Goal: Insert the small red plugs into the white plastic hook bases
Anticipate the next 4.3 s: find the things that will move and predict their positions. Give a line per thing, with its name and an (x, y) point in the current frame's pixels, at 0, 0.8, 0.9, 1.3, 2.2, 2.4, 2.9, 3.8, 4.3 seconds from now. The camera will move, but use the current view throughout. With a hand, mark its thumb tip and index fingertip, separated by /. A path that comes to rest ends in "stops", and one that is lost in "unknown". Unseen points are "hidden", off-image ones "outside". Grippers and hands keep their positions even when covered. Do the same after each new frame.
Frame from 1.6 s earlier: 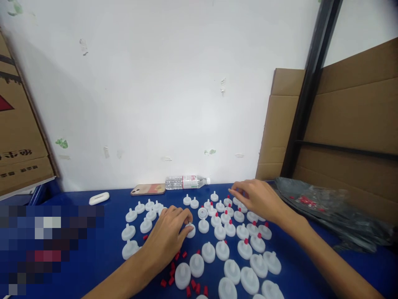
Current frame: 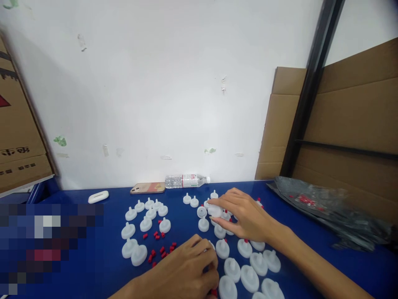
white plastic hook base: (215, 209) (212, 216) (212, 216) (209, 222) (209, 222) (208, 222) (206, 225) (234, 185) (249, 191)
small red plug: hidden (196, 223) (196, 224) hidden hidden hidden (196, 225) (228, 186) (248, 185)
left hand: (218, 296)/(212, 290) (191, 224)/(198, 227) (192, 224)/(198, 227) (195, 224)/(202, 221) (194, 225)/(203, 220) (195, 225)/(202, 221) (195, 226)/(195, 236) (184, 218)/(178, 233) (185, 222)/(177, 237)
right hand: (214, 219)/(207, 204) (212, 223)/(203, 211) (212, 225)/(203, 212) (209, 232)/(200, 213) (209, 231)/(201, 214) (209, 234)/(200, 215) (206, 237)/(197, 216) (231, 186)/(230, 184) (246, 186)/(249, 189)

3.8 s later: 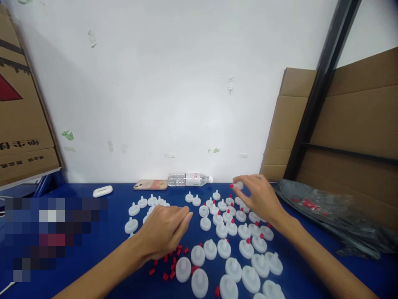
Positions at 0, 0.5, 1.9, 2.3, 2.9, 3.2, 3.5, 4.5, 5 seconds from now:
white plastic hook base: (238, 185) (252, 193) hidden (251, 195) stops
small red plug: (232, 186) (251, 187) hidden (252, 190) stops
white plastic hook base: (216, 196) (216, 196) (216, 196) (216, 196) (210, 190) (197, 203) (202, 204) (200, 214) (211, 194)
small red plug: hidden hidden hidden hidden (179, 186) (184, 190) (194, 200) (190, 215) (205, 189)
right hand: (235, 186)/(234, 185) (249, 188)/(252, 191) (226, 199)/(220, 195) (220, 200)/(213, 194) (209, 191)/(205, 192) (197, 208)/(194, 205) (201, 210)/(199, 205) (202, 222)/(203, 227) (215, 199)/(205, 197)

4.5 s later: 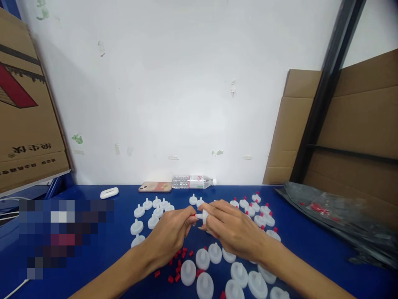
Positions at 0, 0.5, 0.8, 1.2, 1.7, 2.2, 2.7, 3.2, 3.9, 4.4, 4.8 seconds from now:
white plastic hook base: (205, 216) (216, 196) hidden hidden hidden hidden hidden hidden (225, 199) stops
small red plug: (195, 217) (209, 191) hidden hidden hidden hidden hidden hidden (226, 193) stops
white plastic hook base: (214, 205) (214, 205) (214, 205) (214, 205) (214, 205) (214, 205) (219, 198) (209, 209) (208, 214) (208, 209) (207, 209)
left hand: (194, 215)/(190, 231) (194, 214)/(200, 212) (197, 223)/(201, 228) (198, 227)/(202, 232) (200, 240)/(209, 243) (202, 243)/(205, 251) (189, 227)/(206, 231) (191, 217)/(203, 218) (194, 214)/(203, 217) (192, 211)/(200, 217) (194, 210)/(200, 214)
right hand: (207, 225)/(208, 230) (220, 201)/(209, 199) (223, 190)/(227, 204) (221, 192)/(218, 199) (215, 206)/(208, 206) (215, 203)/(209, 208) (216, 200)/(211, 196) (209, 217)/(201, 207) (207, 224)/(200, 216) (209, 218)/(205, 218) (210, 216)/(208, 218)

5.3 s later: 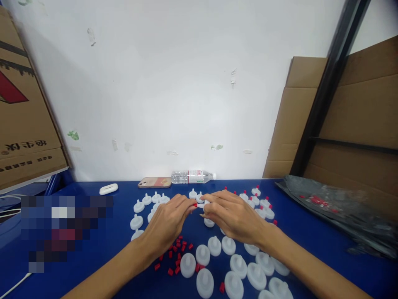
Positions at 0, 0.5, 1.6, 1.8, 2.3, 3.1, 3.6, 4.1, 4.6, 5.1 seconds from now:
white plastic hook base: (206, 205) (205, 208) (214, 196) (214, 197) (215, 198) stops
small red plug: (195, 205) (195, 208) (207, 189) (214, 189) (215, 190) stops
white plastic hook base: (228, 245) (228, 245) (228, 245) (228, 245) (228, 245) (225, 238) (199, 212) (199, 212) (198, 210) (197, 209)
small red plug: hidden hidden (232, 237) (232, 237) (232, 237) (232, 237) (232, 237) (230, 238) (213, 206) (204, 203)
left hand: (193, 207)/(198, 206) (192, 209)/(194, 218) (190, 204)/(195, 206) (190, 205)/(193, 210) (194, 213)/(197, 218) (200, 222)/(205, 221) (201, 219)/(206, 206) (200, 219)/(206, 208) (200, 218)/(203, 198) (200, 217)/(202, 200)
right hand: (208, 214)/(206, 215) (206, 217)/(205, 217) (209, 204)/(207, 198) (213, 198)/(209, 196) (215, 196)/(215, 199) (222, 236)/(222, 231) (213, 216)/(209, 212) (231, 248)/(229, 240) (216, 211)/(216, 212) (205, 207)/(205, 205)

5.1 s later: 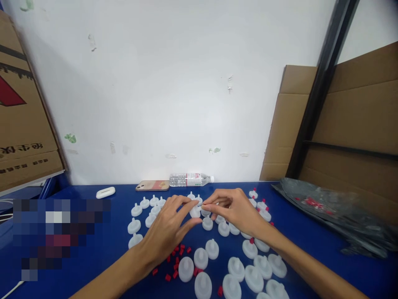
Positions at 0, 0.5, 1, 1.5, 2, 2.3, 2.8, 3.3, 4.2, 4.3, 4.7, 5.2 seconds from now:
white plastic hook base: (195, 212) (202, 220) (204, 220) (197, 214) (189, 216) (187, 225) stops
small red plug: (202, 206) (208, 224) (206, 227) (199, 216) (190, 209) hidden hidden hidden hidden hidden hidden hidden
white plastic hook base: (212, 248) (212, 248) (212, 248) (212, 248) (212, 248) (212, 248) (212, 249) (207, 228) (205, 217) stops
small red plug: hidden hidden hidden hidden hidden hidden hidden (195, 224) (194, 217) (195, 215) stops
left hand: (198, 220)/(200, 203) (200, 224)/(207, 213) (199, 223)/(209, 213) (196, 218)/(203, 215) (192, 219)/(196, 200) (191, 222)/(198, 206) (193, 248)/(192, 247) (193, 227)/(196, 228) (196, 218)/(198, 218) (195, 217)/(197, 216) (193, 213)/(194, 221) (191, 215)/(193, 224)
right hand: (203, 210)/(204, 208) (208, 238)/(190, 207) (204, 240)/(196, 209) (197, 224)/(197, 203) (204, 210)/(205, 213) (204, 220)/(211, 225) (216, 260)/(209, 242) (208, 243)/(207, 226) (204, 226)/(201, 212) (204, 225)/(201, 212) (201, 227)/(193, 211) (200, 227)/(191, 213)

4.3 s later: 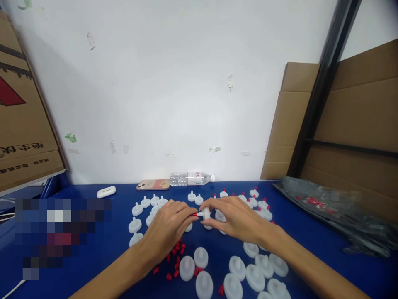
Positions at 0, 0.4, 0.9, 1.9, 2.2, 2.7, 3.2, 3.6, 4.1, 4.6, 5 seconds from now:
white plastic hook base: (188, 227) (188, 227) (188, 227) (198, 238) (198, 238) (197, 237) (197, 235) (197, 235) (197, 235) hidden hidden
white plastic hook base: (201, 257) (201, 257) (201, 257) (201, 257) (201, 257) (201, 256) (200, 216) (202, 215) (208, 202) (206, 204) (206, 205)
left hand: (196, 216)/(198, 215) (193, 212)/(195, 220) (192, 214)/(194, 223) (198, 231)/(198, 237) (198, 231)/(202, 230) (204, 249)/(203, 251) (195, 217)/(200, 218) (195, 218)/(203, 218) (207, 257)/(211, 250) (207, 258)/(207, 254) (210, 267)/(206, 261)
right hand: (205, 225)/(201, 211) (201, 226)/(194, 210) (201, 226)/(192, 212) (205, 209)/(203, 212) (206, 208)/(204, 210) (206, 209)/(203, 210) (208, 214)/(199, 211) (202, 222)/(195, 207) (208, 206)/(202, 196) (208, 209)/(201, 198) (206, 211)/(200, 199)

